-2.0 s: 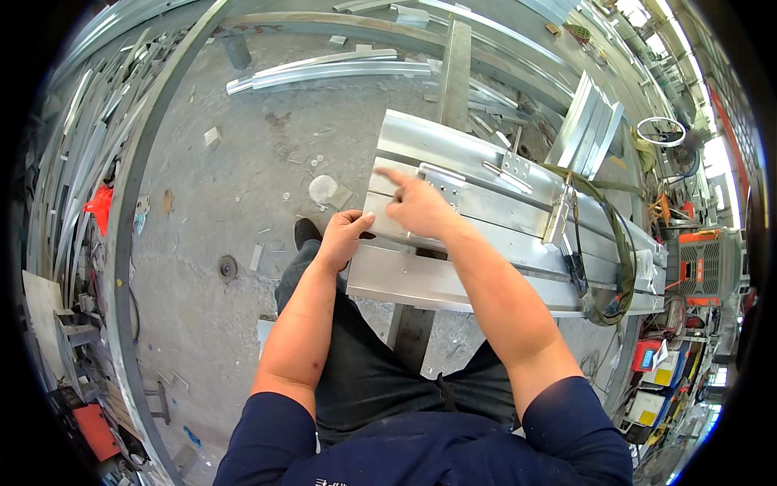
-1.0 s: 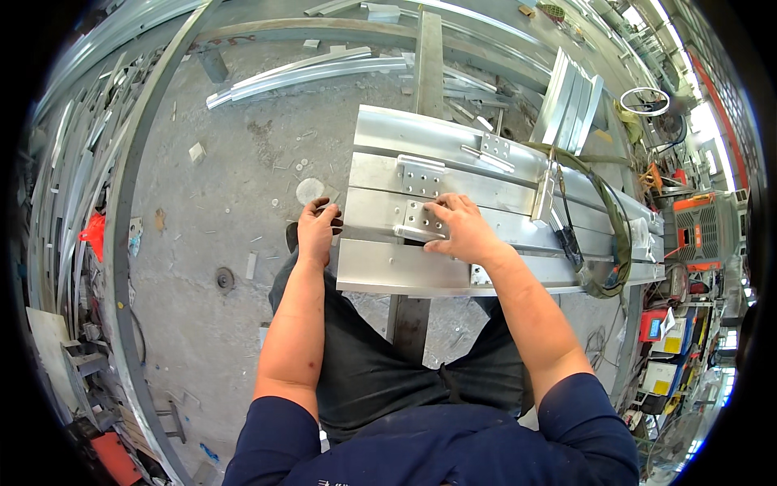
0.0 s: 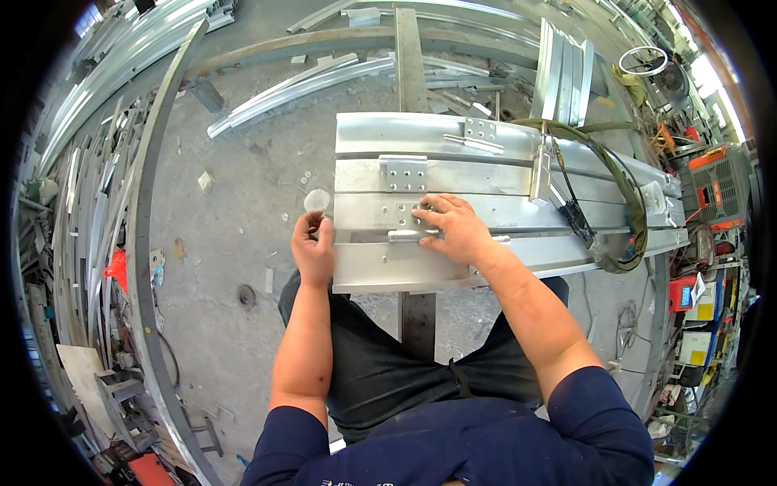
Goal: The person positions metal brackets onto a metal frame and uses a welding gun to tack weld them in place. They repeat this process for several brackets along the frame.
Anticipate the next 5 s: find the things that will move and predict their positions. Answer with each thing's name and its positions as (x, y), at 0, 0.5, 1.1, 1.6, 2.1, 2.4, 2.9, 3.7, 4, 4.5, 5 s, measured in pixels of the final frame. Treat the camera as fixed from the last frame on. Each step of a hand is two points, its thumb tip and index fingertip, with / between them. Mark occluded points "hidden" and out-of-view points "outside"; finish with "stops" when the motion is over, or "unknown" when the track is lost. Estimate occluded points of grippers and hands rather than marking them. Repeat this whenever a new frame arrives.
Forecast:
perforated metal hinge bracket: (410, 222) (413, 223) (416, 221) (410, 221) (411, 225) (408, 197) (419, 272) (421, 319) (430, 337) (411, 214) (416, 220)
left hand: (331, 222)/(326, 214) (403, 242)/(404, 220) (405, 242)/(406, 221) (399, 244)/(401, 218) (399, 245)/(405, 209) (390, 219)/(391, 205) (395, 291)/(406, 271) (397, 340)/(408, 319) (404, 350)/(417, 326) (404, 239)/(406, 228) (405, 241)/(410, 222)
right hand: (427, 242)/(418, 213) (424, 244)/(424, 209) (559, 225)/(571, 208) (553, 202)/(564, 183) (519, 216)/(529, 193) (527, 237)/(537, 213) (453, 350)/(437, 275) (454, 335)/(468, 283) (476, 283)/(484, 258) (542, 298)/(547, 289) (540, 301)/(544, 296)

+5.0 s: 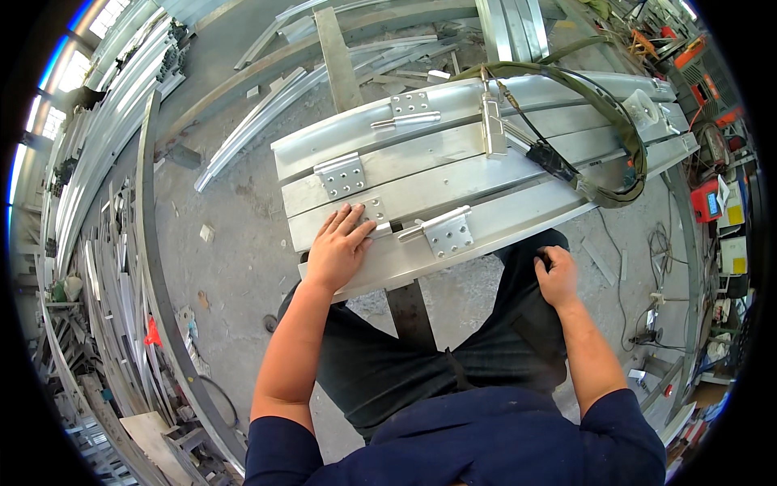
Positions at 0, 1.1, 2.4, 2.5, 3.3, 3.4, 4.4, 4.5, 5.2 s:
welding gun with green-sleeved cable: (498, 129) (498, 129) (568, 261) (566, 317) (476, 191) (475, 192) (477, 201) (477, 201) (480, 209)
right hand: (539, 261)/(542, 254) (537, 258)/(540, 253) (562, 289)/(581, 252) (557, 339)/(577, 294) (480, 194)/(474, 216) (477, 197)/(471, 219) (476, 206)/(470, 224) (477, 208)/(470, 225) (481, 220)/(477, 232)

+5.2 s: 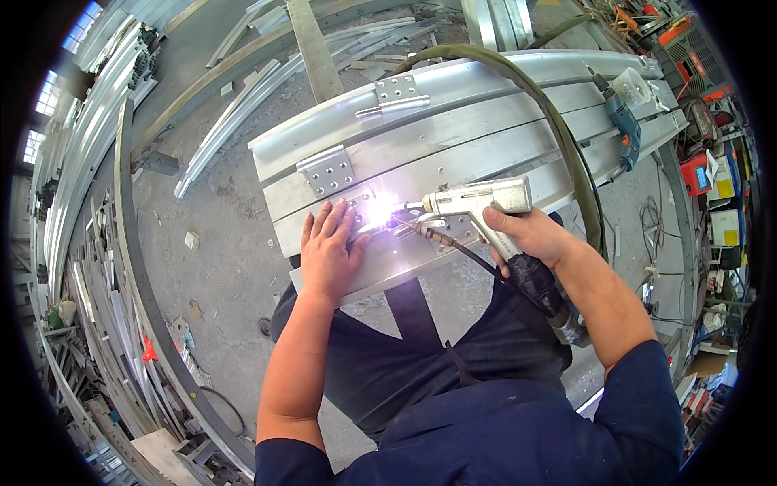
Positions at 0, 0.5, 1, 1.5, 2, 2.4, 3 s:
welding gun with green-sleeved cable: (482, 200) (519, 228) (513, 265) (514, 276) (452, 341) (466, 324) (229, 300)
left hand: (365, 237)/(351, 211) (367, 251)/(359, 234) (367, 236)/(383, 226) (368, 243)/(386, 233) (395, 289)/(412, 274) (429, 327)/(476, 279) (442, 483)/(487, 447)
right hand: (483, 212)/(477, 224) (521, 270)/(502, 235) (514, 312)/(495, 281) (518, 331)/(494, 293) (487, 362)/(456, 324) (492, 363)/(467, 322) (271, 323)/(286, 291)

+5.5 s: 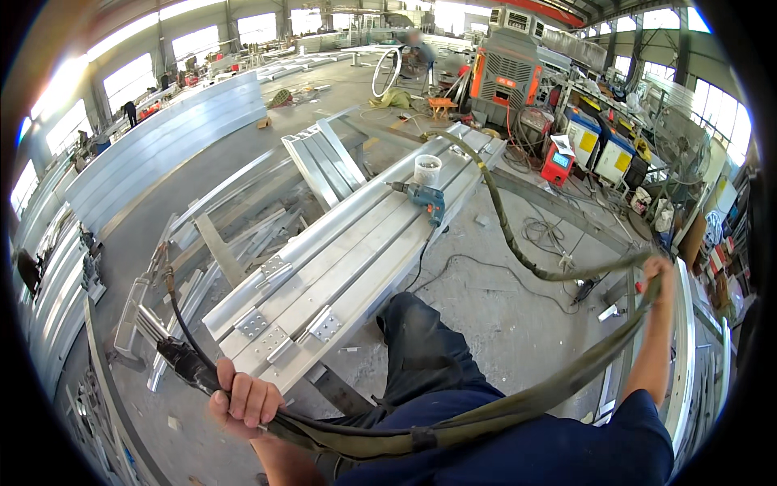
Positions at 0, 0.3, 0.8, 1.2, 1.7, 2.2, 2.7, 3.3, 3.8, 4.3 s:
welding gun with green-sleeved cable: (140, 318) (218, 299) (307, 287) (293, 288) (328, 316) (259, 395) (245, 392) stops
left hand: (221, 390)/(229, 392) (312, 363)/(319, 367) (399, 343)/(403, 349) (392, 344)/(395, 351) (328, 385)/(328, 386) (273, 336)/(282, 291) (275, 337)/(304, 297) unknown
right hand: (648, 273)/(645, 279) (537, 358)/(549, 345) (335, 320)/(331, 287) (312, 311)/(308, 305) (349, 342)/(342, 346) (278, 417)/(290, 406) (262, 410)/(275, 402) (259, 404)/(277, 399) (260, 407)/(276, 400) (266, 409)/(281, 400)

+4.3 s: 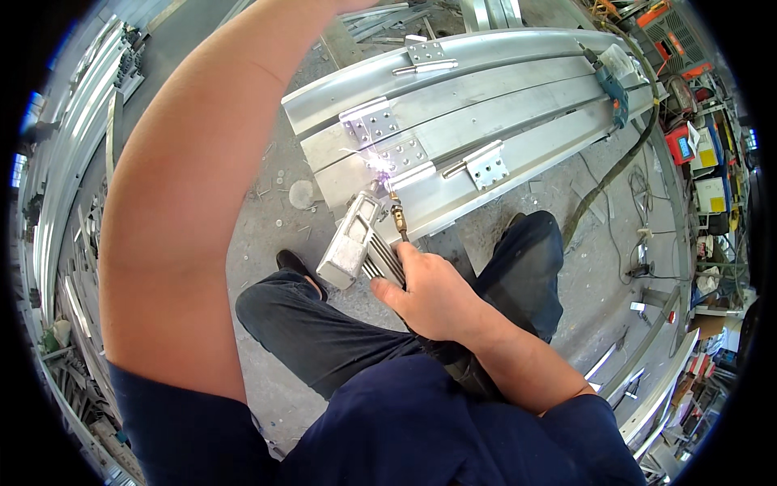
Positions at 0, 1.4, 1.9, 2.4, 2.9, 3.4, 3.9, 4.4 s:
welding gun with green-sleeved cable: (352, 241) (350, 355) (359, 326) stops
left hand: outside (336, 232)/(311, 214) (350, 174)/(332, 158) (369, 148)/(335, 119) (369, 139)/(343, 114) (369, 138)/(341, 115) (372, 139)/(345, 112) (377, 138)/(346, 106)
right hand: (379, 284)/(401, 266) (425, 335)/(406, 318) (425, 294)/(413, 290) (449, 125)/(444, 111) (367, 82)/(371, 77) (364, 76)/(371, 75) (360, 67)/(360, 60) (384, 111)/(377, 104)

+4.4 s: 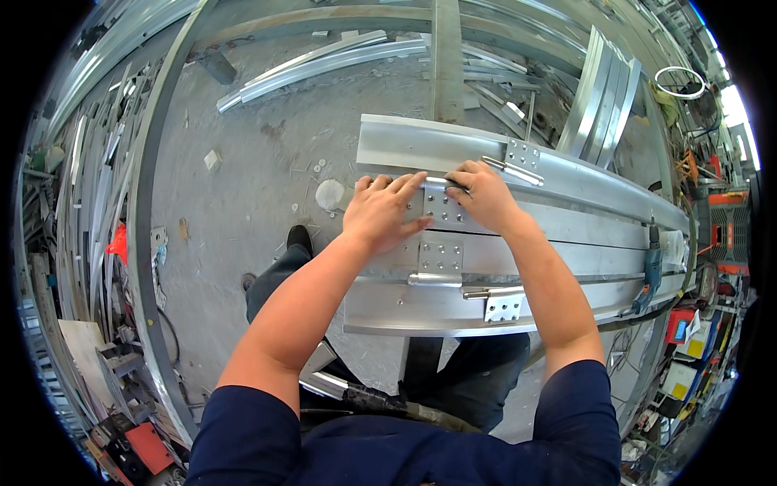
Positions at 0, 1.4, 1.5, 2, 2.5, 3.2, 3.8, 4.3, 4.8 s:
perforated metal hinge bracket: (443, 199) (507, 375) (519, 388) (528, 395) (487, 364) (479, 300) (449, 185) (444, 194) (439, 197)
left hand: (430, 220)/(421, 170) (457, 345)/(468, 316) (450, 354)/(469, 321) (470, 368)/(483, 333) (461, 337)/(464, 317) (451, 301)/(457, 278) (418, 203)/(403, 164) (428, 213)/(424, 170) (408, 188)/(414, 172)
right hand: (451, 193)/(449, 180) (462, 398)/(453, 339) (447, 386)/(432, 364) (508, 357)/(579, 271) (487, 328)/(488, 291) (486, 295)/(467, 284) (463, 180)/(459, 169) (452, 196)/(448, 177) (452, 198)/(453, 177)

